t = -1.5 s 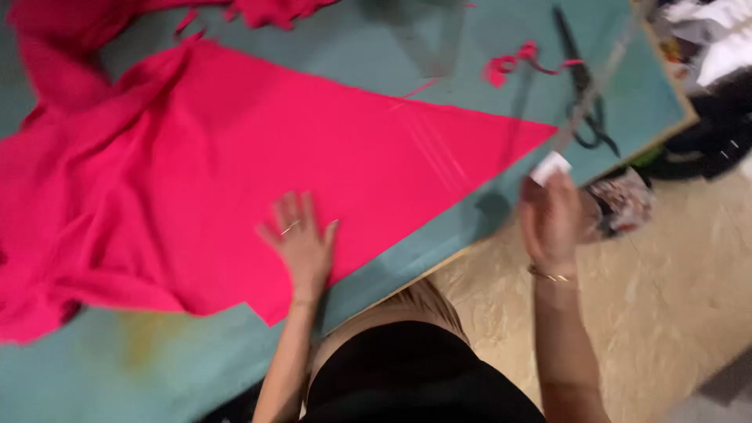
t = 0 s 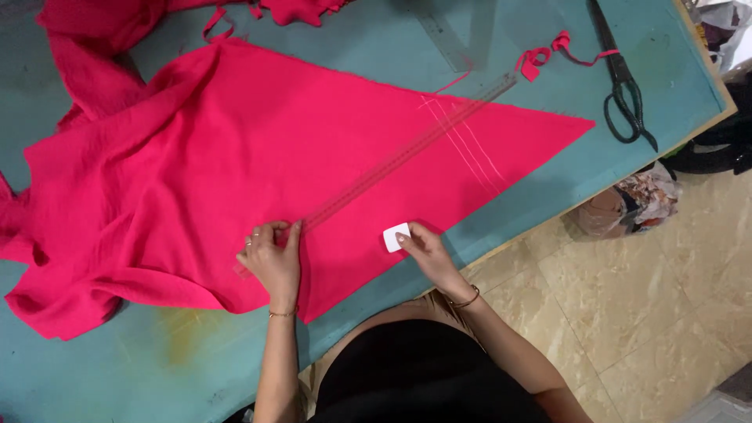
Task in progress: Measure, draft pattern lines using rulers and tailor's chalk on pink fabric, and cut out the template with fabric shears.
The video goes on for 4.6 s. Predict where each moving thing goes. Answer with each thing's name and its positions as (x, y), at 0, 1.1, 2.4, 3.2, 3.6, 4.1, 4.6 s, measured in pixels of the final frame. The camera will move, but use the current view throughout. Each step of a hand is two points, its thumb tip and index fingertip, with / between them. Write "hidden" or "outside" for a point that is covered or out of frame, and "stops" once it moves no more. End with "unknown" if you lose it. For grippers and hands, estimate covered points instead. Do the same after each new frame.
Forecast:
white tailor's chalk: (396, 237) (385, 246) (378, 171) (385, 187) (326, 222) (312, 217) (352, 256)
long clear straight ruler: (378, 174) (381, 147) (355, 160) (358, 173) (349, 179) (344, 186) (365, 164)
left hand: (298, 223)/(285, 230) (304, 193)/(289, 199) (377, 206)/(353, 178) (368, 200)/(352, 178) (300, 240)/(284, 227) (305, 238)/(288, 221) (307, 232)/(294, 214)
right hand: (399, 237)/(391, 237) (385, 246)/(385, 252) (379, 170)/(381, 157) (382, 181)/(385, 170) (325, 222)/(328, 207) (309, 215)/(313, 204) (348, 254)/(348, 240)

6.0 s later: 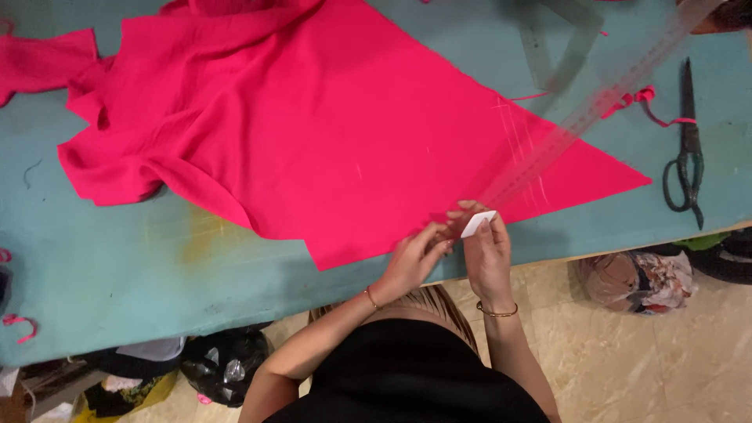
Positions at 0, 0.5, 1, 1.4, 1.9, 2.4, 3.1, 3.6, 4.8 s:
white tailor's chalk: (477, 223) (556, 233) (549, 239) (616, 173) (587, 63) (568, 19) (549, 9) (549, 17) (449, 202)
long clear straight ruler: (576, 123) (634, 195) (573, 167) (629, 147) (642, 149) stops
clear triangular set square: (555, 38) (555, 38) (555, 38) (555, 38) (555, 38) (544, 25) (533, 26) (532, 35) (429, 192)
left hand: (447, 245)/(445, 235) (447, 242)/(443, 240) (473, 240)/(471, 219) (451, 243)/(449, 204) (424, 213)/(402, 180) (381, 231)/(344, 220) (421, 222)/(401, 196) (426, 220)/(408, 195) (423, 247)/(387, 194)
right hand: (485, 222)/(469, 209) (569, 231)/(554, 211) (559, 237)/(548, 240) (620, 172)/(617, 176) (587, 61)/(594, 68) (568, 15)/(582, 16) (551, 9)/(561, 2) (546, 20)/(552, 17) (450, 202)/(458, 199)

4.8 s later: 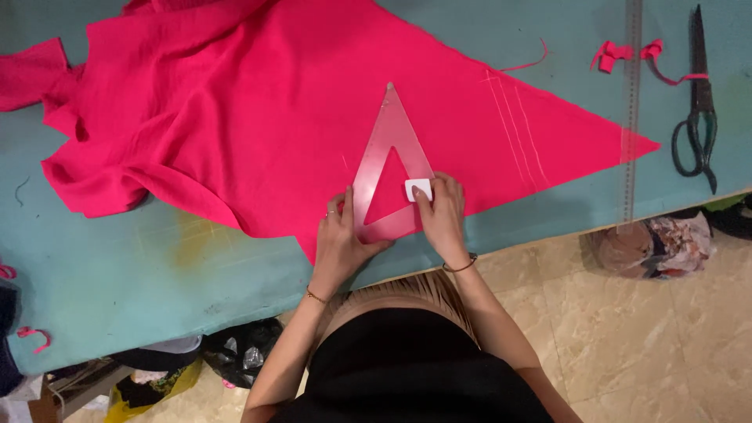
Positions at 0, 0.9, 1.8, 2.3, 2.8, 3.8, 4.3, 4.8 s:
white tailor's chalk: (418, 189) (458, 192) (451, 199) (460, 196) (470, 193) (478, 183) stops
left hand: (391, 241)/(347, 187) (380, 244)/(351, 195) (362, 247)/(344, 195) (362, 242)/(345, 193) (355, 233)/(344, 193) stops
right hand: (419, 190)/(428, 184) (456, 190)/(453, 187) (449, 197)/(446, 196) (459, 193)/(454, 190) (470, 190)/(465, 187) (479, 179)/(474, 174) stops

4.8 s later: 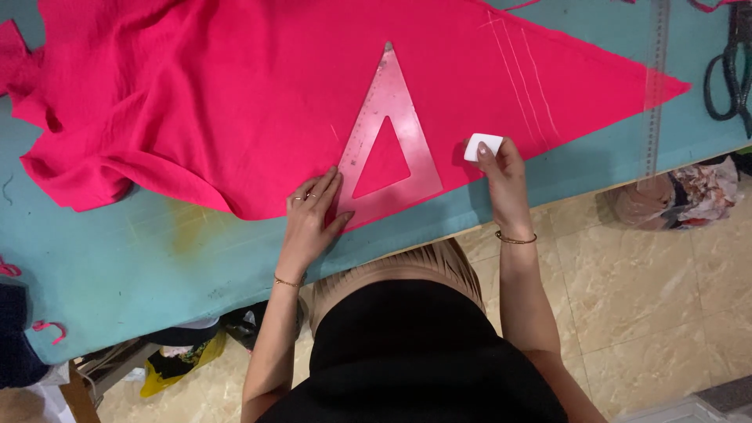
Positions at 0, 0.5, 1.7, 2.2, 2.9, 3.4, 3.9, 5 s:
white tailor's chalk: (483, 148) (458, 126) (468, 190) (453, 158) (380, 182) (427, 181) (435, 190) (433, 191)
clear triangular set square: (385, 150) (388, 154) (386, 155) (392, 157) (318, 180) (311, 166) stops
left hand: (350, 216)/(338, 174) (370, 192)/(352, 154) (419, 155)/(392, 96) (376, 177)/(342, 173) (297, 205)/(267, 198) (290, 193)/(258, 187) (289, 189)/(258, 178) (290, 187)/(258, 174)
right hand: (483, 145)/(476, 141) (459, 126)/(457, 125) (468, 191)/(469, 193) (457, 156)/(445, 151) (385, 181)/(366, 179) (430, 180)/(423, 169) (437, 190)/(430, 185) (435, 189)/(428, 186)

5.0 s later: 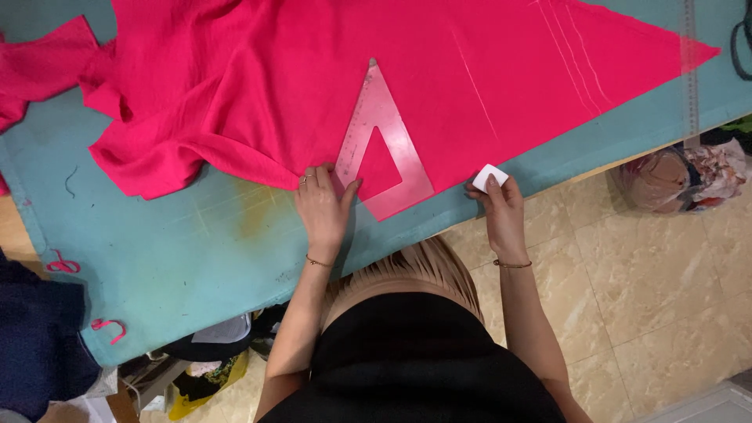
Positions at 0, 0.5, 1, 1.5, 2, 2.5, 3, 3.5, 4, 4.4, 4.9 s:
white tailor's chalk: (490, 179) (491, 177) (472, 160) (385, 75) (458, 228) (487, 242) (543, 178) (669, 107) (656, 92) (699, 145) (528, 263)
long clear straight ruler: (690, 38) (690, 38) (690, 38) (690, 38) (690, 38) (690, 38) (690, 38) (684, 79) (670, 68) (721, 75) (515, 228)
clear triangular set square: (378, 156) (379, 155) (380, 156) (375, 171) (375, 166) (401, 170) (338, 200) (481, 76) outside outside outside
left hand: (358, 181)/(330, 169) (359, 181)/(331, 169) (370, 180)/(343, 163) (409, 184)/(378, 124) (409, 182)/(378, 117) (370, 175)/(335, 153) (302, 199)/(273, 196) (419, 73)/(421, 63) outside (429, 137)/(412, 103) (387, 181)/(354, 153)
right hand: (493, 177)/(484, 175) (494, 175)/(485, 175) (471, 161)/(468, 163) (382, 72)/(390, 58) (450, 225)/(452, 213) (491, 243)/(490, 244) (544, 180)/(550, 177) (668, 104)/(675, 110) (653, 90)/(666, 93) (706, 147)/(702, 158) (531, 262)/(525, 264)

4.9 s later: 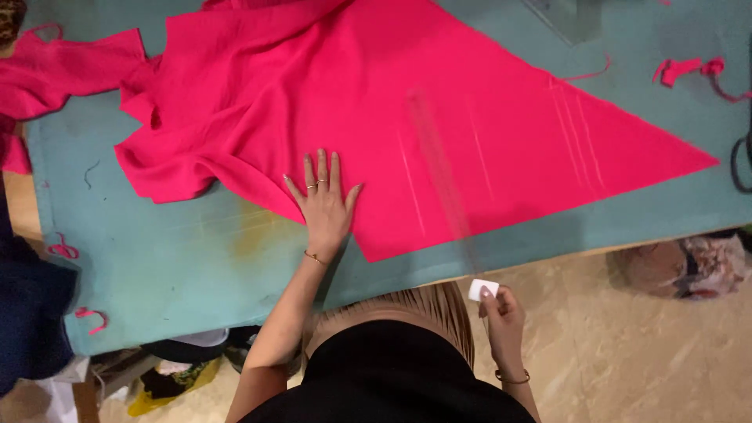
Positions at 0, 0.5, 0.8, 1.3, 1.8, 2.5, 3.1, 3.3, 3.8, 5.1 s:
white tailor's chalk: (484, 290) (491, 320) (493, 314) (483, 277) (502, 269) (438, 120) (498, 246) (477, 287) (414, 289) (417, 276)
long clear straight ruler: (465, 247) (476, 277) (481, 270) (489, 248) (492, 245) (473, 238) (480, 243) (480, 246) (404, 255) (408, 268)
left hand: (359, 185)/(332, 152) (428, 197)/(420, 156) (457, 189)/(451, 144) (462, 196)/(452, 148) (462, 195)/(455, 148) (458, 193)/(447, 146) (460, 194)/(451, 147) (461, 193)/(451, 146) (395, 190)/(382, 146) (388, 184)/(383, 158)
right hand: (487, 290)/(482, 292) (494, 321)/(490, 320) (494, 316)/(492, 316) (486, 276)/(481, 281) (501, 270)/(501, 277) (439, 122)/(442, 116) (499, 246)/(505, 245) (478, 288)/(476, 285) (415, 289)/(412, 287) (419, 275)/(416, 274)

